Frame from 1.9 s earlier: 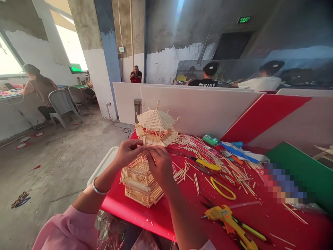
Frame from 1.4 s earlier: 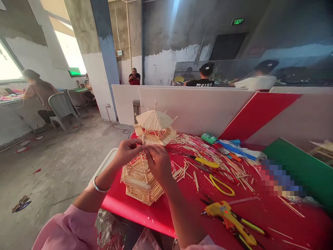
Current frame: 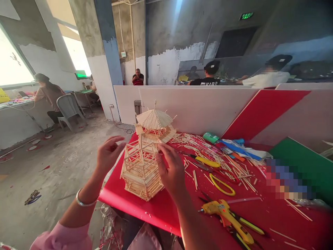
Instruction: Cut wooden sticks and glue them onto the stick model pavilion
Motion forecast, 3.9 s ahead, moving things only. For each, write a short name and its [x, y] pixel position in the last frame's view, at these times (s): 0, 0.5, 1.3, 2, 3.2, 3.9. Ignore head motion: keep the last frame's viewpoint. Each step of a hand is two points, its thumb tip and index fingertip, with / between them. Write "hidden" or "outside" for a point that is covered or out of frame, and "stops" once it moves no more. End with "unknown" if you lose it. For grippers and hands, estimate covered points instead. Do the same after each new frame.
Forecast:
left hand: [126, 143]/[126, 141] [186, 199]/[189, 198] [192, 180]/[191, 179] [194, 189]/[192, 196] [185, 190]/[190, 189] [189, 178]/[190, 181]
right hand: [159, 155]/[157, 145] [224, 206]/[216, 198] [243, 213]/[233, 206] [180, 164]/[179, 162] unknown

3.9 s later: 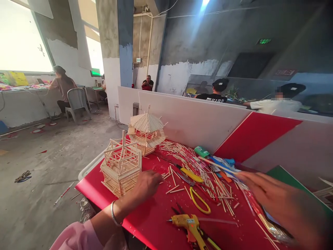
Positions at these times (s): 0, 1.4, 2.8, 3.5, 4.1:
thin wooden stick: [219, 165] [157, 160] [136, 150] [132, 143] [131, 142]
left hand: [162, 183]/[163, 186] [101, 153]/[103, 148] [114, 136]/[117, 128] [126, 130]/[129, 130] [127, 130]/[129, 131]
right hand: [237, 178]/[228, 173] [158, 169]/[157, 171] [136, 156]/[138, 155] stops

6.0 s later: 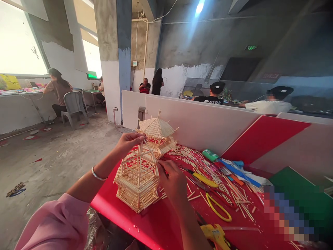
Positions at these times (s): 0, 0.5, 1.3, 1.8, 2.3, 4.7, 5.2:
thin wooden stick: [150, 152] [151, 152] [151, 152] [164, 168] [169, 192] hidden hidden
left hand: [145, 138]/[146, 140] [145, 138]/[146, 140] [145, 138]/[146, 140] [131, 144]/[133, 142] [170, 206]/[172, 200] unknown
right hand: [159, 164]/[156, 161] [159, 164]/[156, 161] [159, 164]/[156, 162] [168, 177]/[164, 174] [173, 213]/[169, 207] [168, 207]/[175, 194] [168, 207]/[173, 194]

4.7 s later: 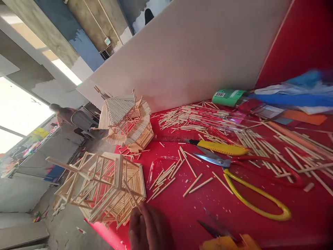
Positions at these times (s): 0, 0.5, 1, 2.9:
thin wooden stick: hidden hidden [144, 196] [78, 193]
right hand: [136, 226]/[142, 204] [137, 224]/[141, 205] [123, 231]/[120, 212] [121, 141]/[125, 135]

